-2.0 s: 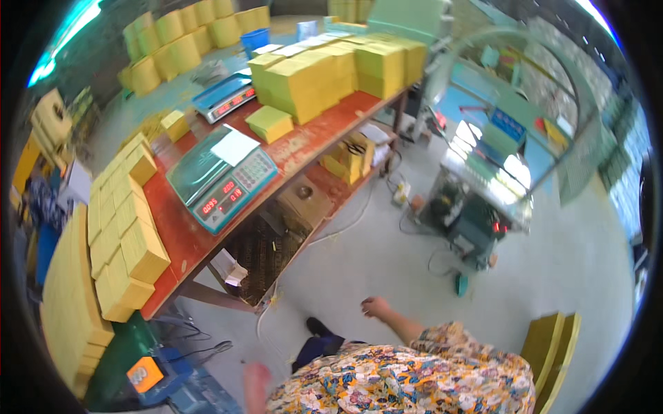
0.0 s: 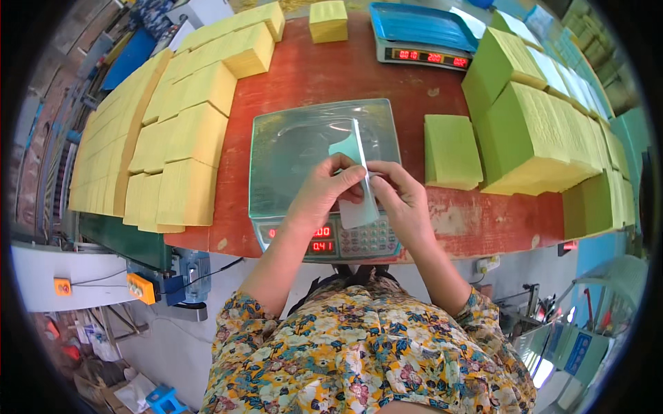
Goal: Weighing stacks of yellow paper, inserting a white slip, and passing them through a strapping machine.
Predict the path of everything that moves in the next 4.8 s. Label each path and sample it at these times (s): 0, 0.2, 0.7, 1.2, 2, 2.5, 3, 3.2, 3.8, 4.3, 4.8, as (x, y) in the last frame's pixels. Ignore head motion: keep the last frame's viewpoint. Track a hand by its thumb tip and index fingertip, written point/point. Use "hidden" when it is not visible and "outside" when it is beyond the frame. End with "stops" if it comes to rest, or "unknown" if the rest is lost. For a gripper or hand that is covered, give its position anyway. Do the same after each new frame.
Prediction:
white paper slip: hidden hidden hidden hidden hidden (362, 189) (384, 198) (408, 204) (543, 109) (510, 111) (517, 117)
white paper slip: hidden hidden hidden hidden (378, 183) (394, 178) (426, 200) (454, 209) (501, 235) (501, 240) (500, 242)
small pile of white slips: (354, 173) (363, 174) (377, 177) (369, 178) (360, 170) hidden hidden hidden hidden hidden hidden
left hand: (362, 168)/(359, 174) (365, 168)/(361, 175) (360, 173)/(354, 152) (361, 169)/(358, 172) (347, 179)/(348, 182) (385, 202)/(376, 206) (400, 211)/(406, 195) (412, 209)/(421, 166) (545, 107)/(534, 64) (511, 103)/(504, 69) (514, 99)/(514, 72)
right hand: (376, 181)/(371, 169) (377, 183)/(373, 170) (384, 183)/(378, 172) (376, 190)/(373, 174) (407, 182)/(408, 163) (394, 222)/(391, 203) (436, 218)/(435, 221) (470, 226)/(471, 232) (515, 245)/(515, 245) stops

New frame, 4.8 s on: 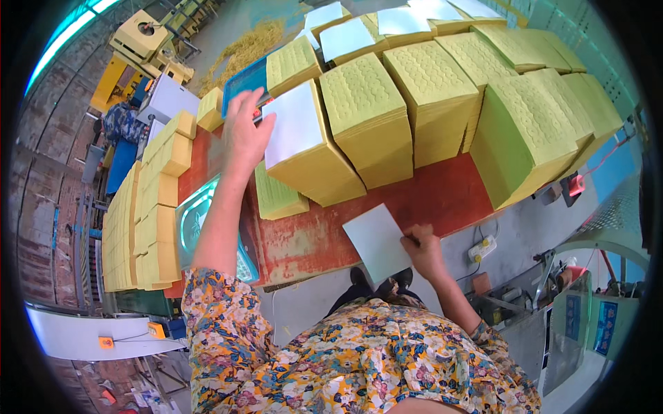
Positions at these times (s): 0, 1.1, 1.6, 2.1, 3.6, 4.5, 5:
tall stack of yellow paper: (313, 153) (329, 264) (320, 224) (474, 324) (494, 343) (497, 347) (528, 353)
white paper slip: (292, 124) (302, 261) (256, 206) hidden hidden hidden hidden
white paper slip: (377, 242) (387, 285) (378, 244) (483, 361) hidden hidden hidden
left hand: (269, 116)/(260, 92) (306, 243)/(319, 212) (277, 182)/(286, 176) (465, 275)/(465, 271) (489, 287)/(489, 292) (488, 285)/(489, 294) (507, 315)/(513, 307)
right hand: (405, 240)/(406, 235) (380, 274)/(373, 270) (392, 264)/(391, 259) (481, 376)/(484, 370) (490, 375)/(498, 365) (507, 375)/(505, 365) (520, 381)/(526, 374)

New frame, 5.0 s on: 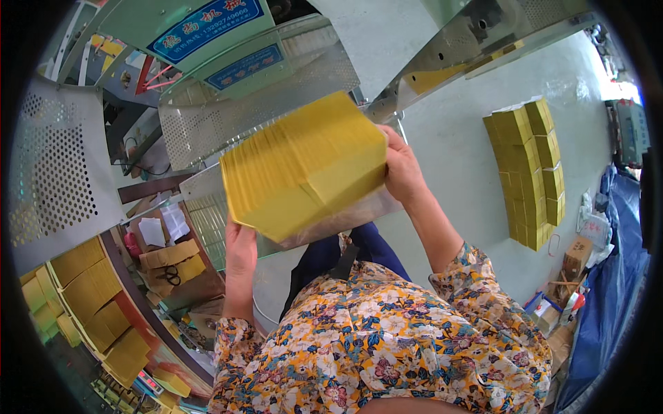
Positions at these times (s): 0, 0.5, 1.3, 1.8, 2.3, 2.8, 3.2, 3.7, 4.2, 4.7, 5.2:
tall stack of yellow paper: (305, 166) (322, 141) (315, 143) (321, 141) (310, 180) (317, 192) stops
white paper slip: hidden hidden hidden hidden hidden hidden hidden (259, 232) (259, 225) (251, 216) (243, 206)
left hand: (245, 218)/(246, 195) (275, 201)/(264, 168) (261, 202)/(254, 170) (263, 195)/(257, 174) (234, 203)/(257, 194) (241, 213)/(260, 208) (244, 213)/(250, 201) (236, 189)/(235, 169) (243, 192)/(242, 170) (245, 201)/(248, 187) (243, 203)/(248, 196)
right hand: (371, 146)/(362, 134) (390, 125)/(392, 122) (289, 179)/(280, 113) (411, 152)/(410, 133) (375, 157)/(376, 150) (389, 155)/(376, 159) (382, 157)/(371, 159) (386, 155)/(376, 159) (387, 153)/(378, 161) (387, 153)/(377, 161) (384, 157)/(373, 158)

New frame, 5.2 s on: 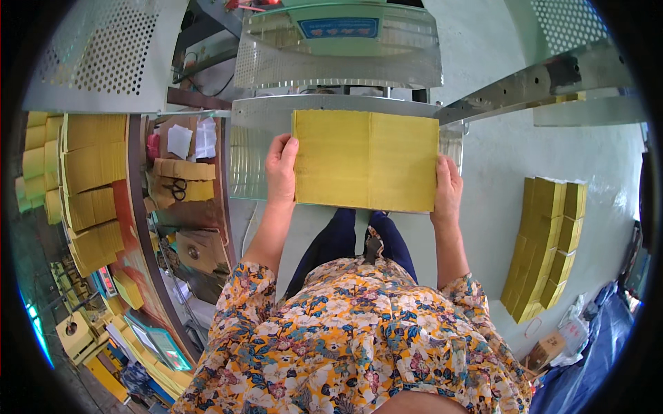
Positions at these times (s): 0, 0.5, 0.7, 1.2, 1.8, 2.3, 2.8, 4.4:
tall stack of yellow paper: (365, 160) (364, 160) (360, 157) (360, 158) (359, 159) (369, 97) (373, 94) (353, 147)
white paper slip: (291, 144) (288, 132) (282, 129) hidden hidden hidden hidden hidden
left hand: (293, 140)/(300, 137) (290, 140)/(295, 139) (281, 140)/(289, 139) (274, 142)/(289, 141) (280, 151)/(297, 144) (300, 90)/(321, 82) (310, 84)/(327, 75) (291, 158)/(304, 150)
right hand: (441, 160)/(430, 156) (436, 159)/(426, 155) (432, 160)/(425, 152) (424, 164)/(420, 152) (423, 157)/(418, 145) (442, 101)/(430, 85) (440, 93)/(427, 82) (420, 145)/(406, 133)

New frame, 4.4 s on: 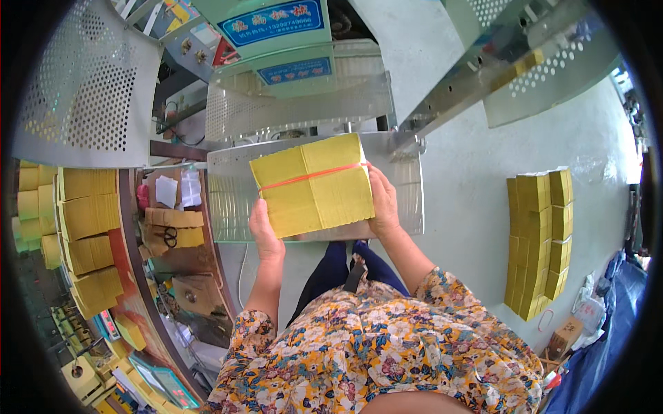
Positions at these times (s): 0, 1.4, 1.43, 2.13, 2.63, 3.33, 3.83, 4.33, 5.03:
tall stack of yellow paper: (313, 185) (307, 194) (307, 194) (305, 179) (299, 184) (512, 304) (554, 312) (559, 330) (555, 306)
white paper slip: hidden hidden hidden hidden hidden hidden (558, 287) (563, 313) (555, 291)
left hand: (260, 202)/(272, 193) (251, 185)/(270, 182) (251, 185)/(272, 182) (241, 195)/(254, 181) (286, 188)/(286, 178) (509, 274)/(501, 268) (565, 292)/(556, 287) (561, 321)/(563, 313) (550, 303)/(553, 294)
right hand: (373, 173)/(361, 164) (374, 182)/(369, 176) (373, 183)/(368, 176) (375, 172)/(366, 155) (354, 160)/(345, 150) (512, 305)/(507, 296) (537, 319)/(535, 312) (542, 337)/(540, 332) (544, 314)/(540, 310)

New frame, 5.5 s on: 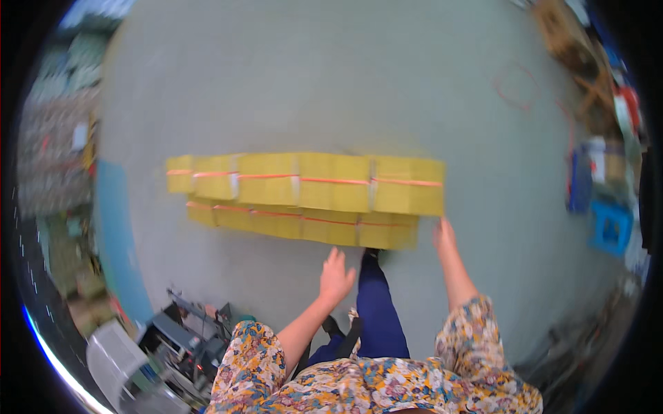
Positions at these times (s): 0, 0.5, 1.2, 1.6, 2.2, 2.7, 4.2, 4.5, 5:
left hand: (351, 269)/(340, 253) (300, 326)/(298, 315) (252, 395)/(251, 392) outside outside outside outside stops
right hand: (441, 217)/(435, 217) (329, 273)/(327, 273) (249, 356)/(256, 356) (246, 398)/(250, 396) outside outside outside stops

